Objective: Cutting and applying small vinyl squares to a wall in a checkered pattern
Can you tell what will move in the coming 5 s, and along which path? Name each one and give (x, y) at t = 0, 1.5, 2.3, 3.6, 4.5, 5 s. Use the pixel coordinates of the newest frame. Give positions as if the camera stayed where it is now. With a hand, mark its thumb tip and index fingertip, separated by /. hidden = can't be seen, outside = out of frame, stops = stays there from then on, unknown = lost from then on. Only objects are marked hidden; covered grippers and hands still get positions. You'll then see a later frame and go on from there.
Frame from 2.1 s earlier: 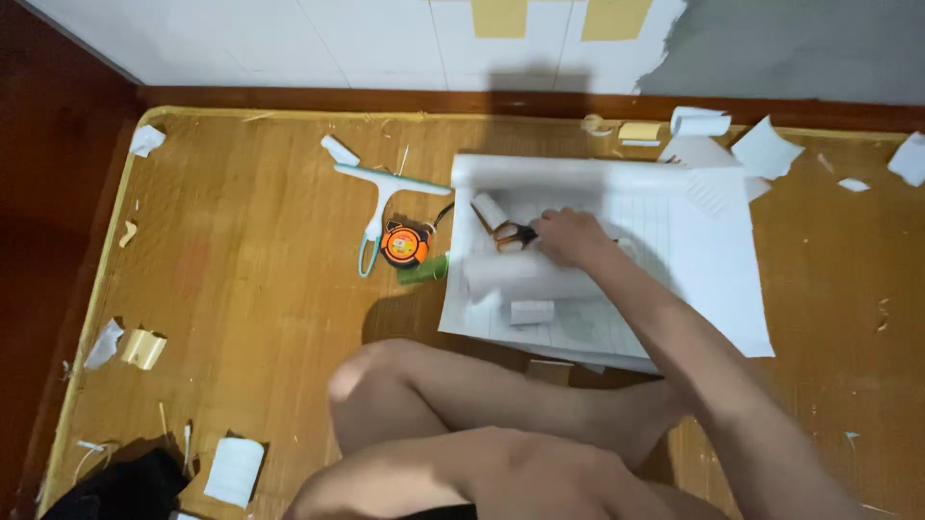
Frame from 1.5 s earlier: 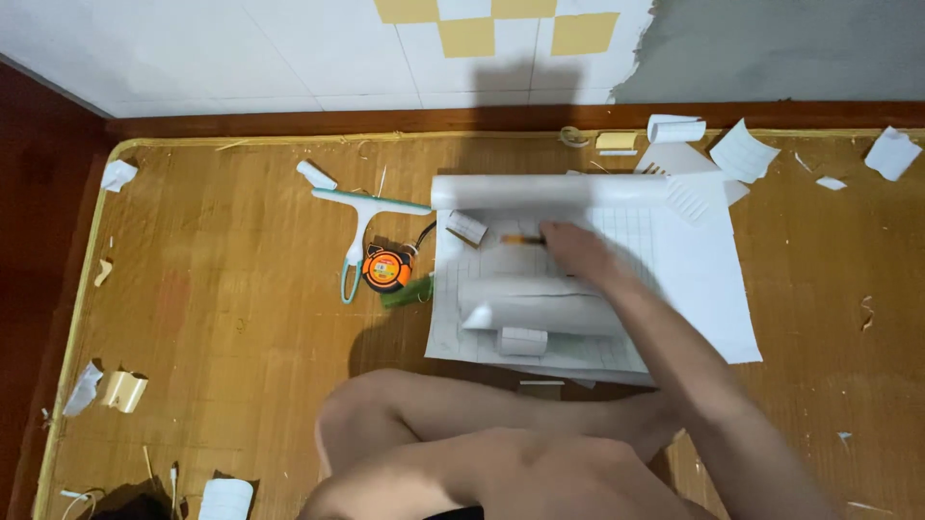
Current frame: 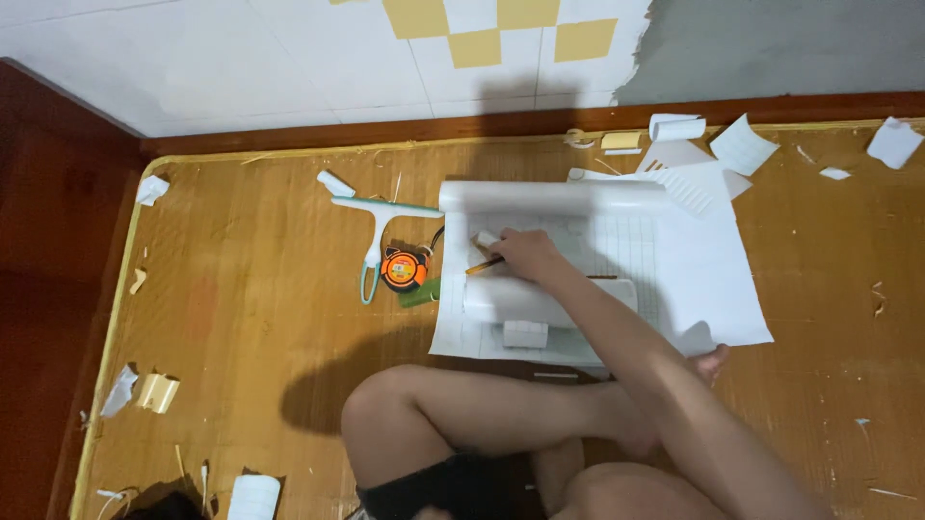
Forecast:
scissors with amber and black handles: (494, 261) (604, 214) (627, 215) (602, 220) (541, 288) (490, 258)
yellow vinyl piece with white grid backing: (487, 243) (529, 236) (565, 242) (542, 233) (543, 214) (621, 181)
left hand: (431, 510)/(460, 504) (501, 235)/(519, 229) (532, 269)/(526, 227) (506, 232)/(493, 236) (544, 277)/(535, 260) (513, 268)/(505, 250)
right hand: (502, 260)/(495, 253) (563, 209)/(567, 188) (567, 222)/(596, 211) (561, 239)/(570, 198) (567, 236)/(559, 241) (625, 177)/(645, 167)

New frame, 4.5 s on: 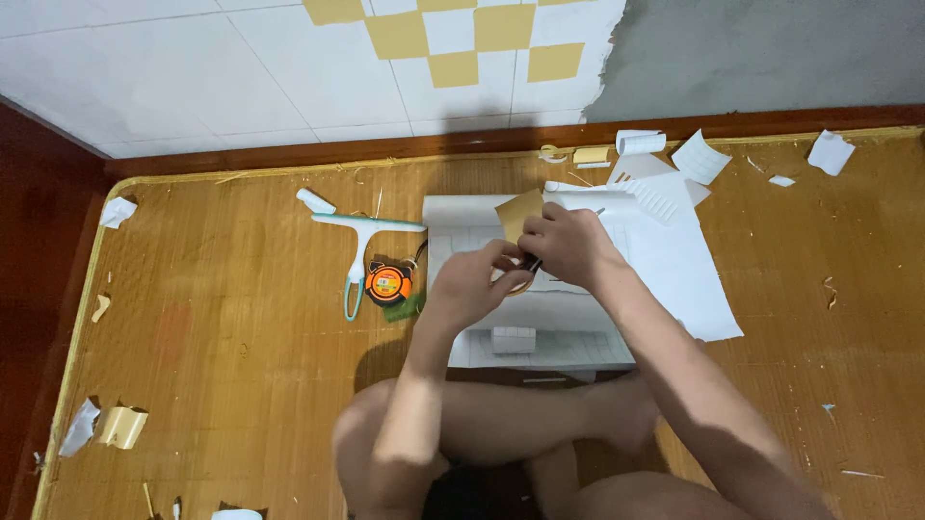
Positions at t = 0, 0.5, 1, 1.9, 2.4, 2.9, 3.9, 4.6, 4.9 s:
scissors with amber and black handles: (529, 266) (479, 244) (526, 268) (526, 260) (525, 255) (520, 250) (494, 259) (509, 287) (501, 268)
yellow vinyl piece with white grid backing: (520, 214) (593, 180) (571, 199) (579, 196) (575, 200) (569, 207) (561, 206) (547, 216) (526, 235)
left hand: (523, 274)/(514, 259) (492, 268)/(484, 252) (541, 298)/(543, 252) (539, 273)/(529, 237) (536, 270)/(528, 242) (532, 268)/(524, 242) (510, 264)/(492, 255) (508, 275)/(515, 279) (492, 240)/(496, 239)
right hand: (542, 237)/(535, 241) (596, 178)/(613, 169) (587, 203)/(598, 172) (566, 213)/(604, 199) (555, 213)/(598, 200) (544, 218)/(589, 207) (560, 201)/(574, 197) (540, 221)/(536, 218) (541, 234)/(523, 239)

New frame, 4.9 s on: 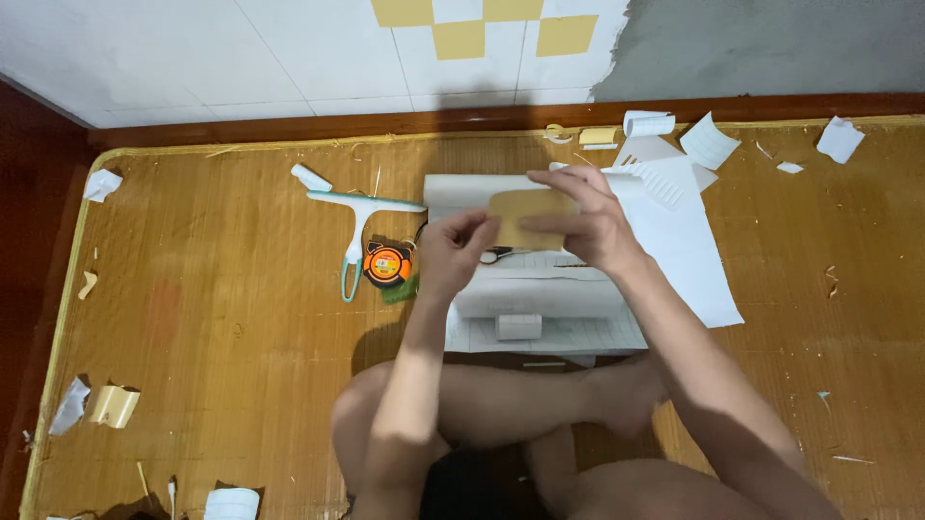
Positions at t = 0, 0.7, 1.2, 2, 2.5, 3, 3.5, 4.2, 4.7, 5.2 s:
yellow vinyl piece with white grid backing: (529, 220) (514, 213) (520, 231) (531, 226) (519, 241) (525, 248) (532, 253) (533, 252) (535, 252) (541, 260)
left hand: (494, 224)/(497, 222) (483, 220)/(483, 220) (505, 234)/(502, 224) (516, 229)/(512, 219) (524, 240)/(528, 235) (528, 251)/(543, 256) (532, 257)/(541, 262) (533, 261)/(548, 269) (529, 257)/(539, 265) (529, 259)/(539, 266)
right hand: (544, 218)/(526, 223) (547, 208)/(557, 177) (548, 215)/(547, 189) (533, 207)/(532, 202) (550, 253)/(570, 207) (554, 274)/(581, 211) (562, 279)/(580, 211) (552, 282)/(582, 221) stops

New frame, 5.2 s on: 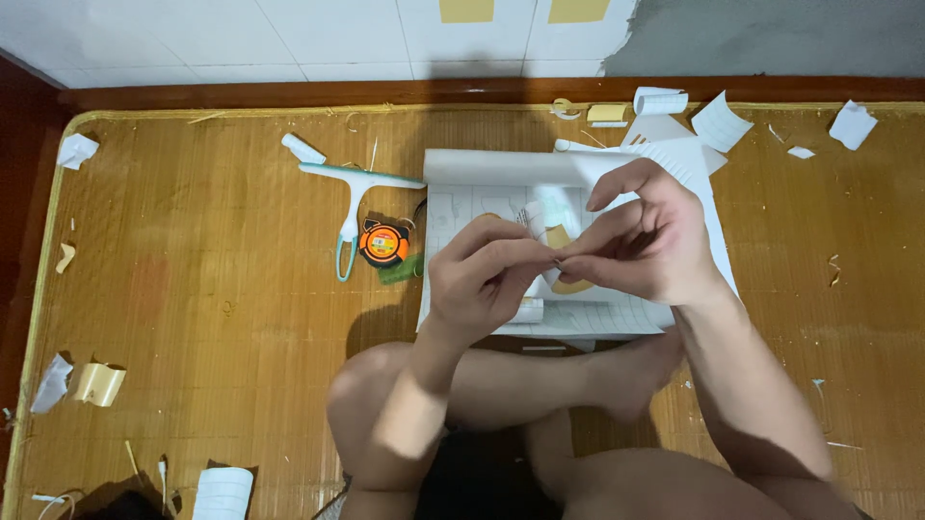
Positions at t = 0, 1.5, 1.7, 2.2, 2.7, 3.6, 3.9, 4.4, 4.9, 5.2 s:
yellow vinyl piece with white grid backing: (556, 246) (597, 218) (588, 221) (573, 229) (574, 231) (581, 264) (584, 272) (589, 264) (550, 195) (555, 199)
left hand: (546, 245)/(557, 254) (611, 259)/(613, 246) (603, 261)/(604, 247) (585, 250)/(584, 239) (577, 258)/(583, 247) (578, 275)/(577, 259) (573, 282)/(576, 260) (560, 272)/(566, 243) (531, 232)/(532, 228) (511, 228)/(502, 230)
right hand: (570, 266)/(596, 205) (644, 257)/(718, 207) (634, 253)/(699, 211) (615, 255)/(652, 215) (604, 265)/(645, 224) (607, 270)/(635, 234) (605, 274)/(636, 233) (611, 252)/(644, 219) (548, 237)/(573, 174) (557, 220)/(577, 172)

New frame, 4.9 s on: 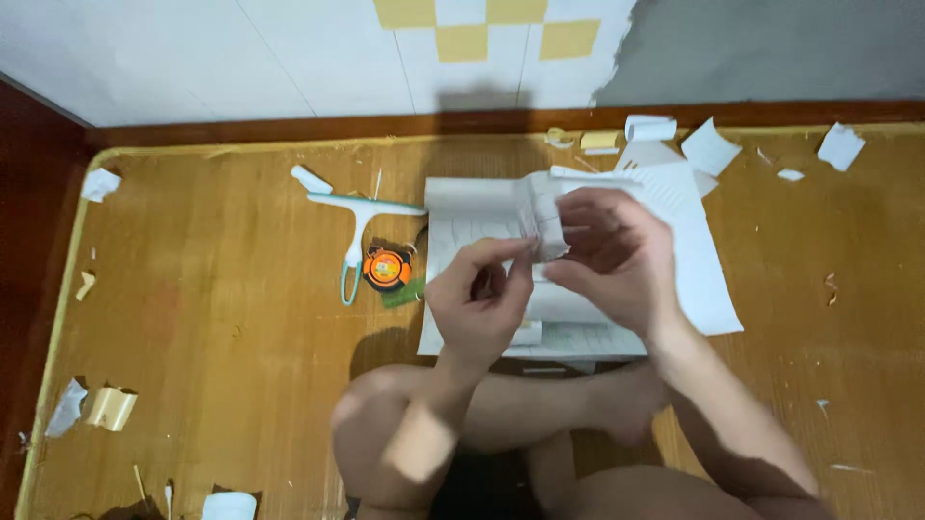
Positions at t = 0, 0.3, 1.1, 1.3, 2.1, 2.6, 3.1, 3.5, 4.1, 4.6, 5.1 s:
yellow vinyl piece with white grid backing: (542, 220) (546, 221) (517, 286) (537, 272) stops
yellow vinyl piece with orange patterned back: hidden hidden outside outside outside outside outside outside (696, 23) (604, 149) (593, 195)
left hand: (524, 253)/(525, 250) (506, 250)/(498, 251) (505, 281)/(512, 270) (498, 274)/(504, 254) (534, 227)/(542, 208) (540, 226)/(546, 210) (612, 110)/(597, 104) outside outside (587, 141)/(572, 156) (514, 191)/(538, 241)
right hand: (543, 259)/(565, 200) (552, 243)/(570, 199) outside outside outside outside outside outside (698, 34)/(709, 10) (601, 172)/(629, 140) (602, 186)/(614, 191)

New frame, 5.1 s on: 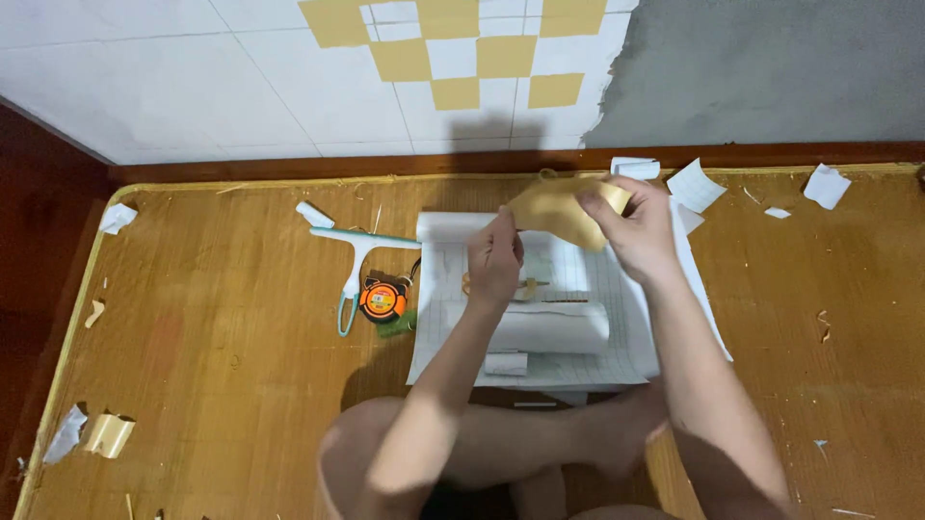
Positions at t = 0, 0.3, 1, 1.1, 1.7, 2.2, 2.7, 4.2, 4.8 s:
scissors with amber and black handles: (500, 286) (500, 286) (495, 281) (496, 283) (478, 278) (515, 283) (503, 273) (502, 272) (498, 285)
yellow vinyl piece with orange patterned back: (567, 208) (555, 213) (577, 226) (576, 226) (590, 199) (569, 202) (557, 211) (550, 218) (543, 219)
left hand: (494, 205)/(517, 251) (501, 215)/(518, 238) (486, 284)/(490, 276) (482, 286)/(483, 280) (467, 298)/(463, 284) (532, 303)/(510, 283) (520, 291)/(513, 269) (521, 285)/(516, 255) (517, 299)/(513, 262)
right hand: (574, 200)/(587, 205) (557, 215)/(591, 176) (568, 227)/(589, 204) (566, 230)/(589, 207) (572, 224)/(606, 191) (555, 222)/(587, 194) (540, 225)/(573, 197) (534, 235)/(564, 205) (533, 239)/(562, 209)

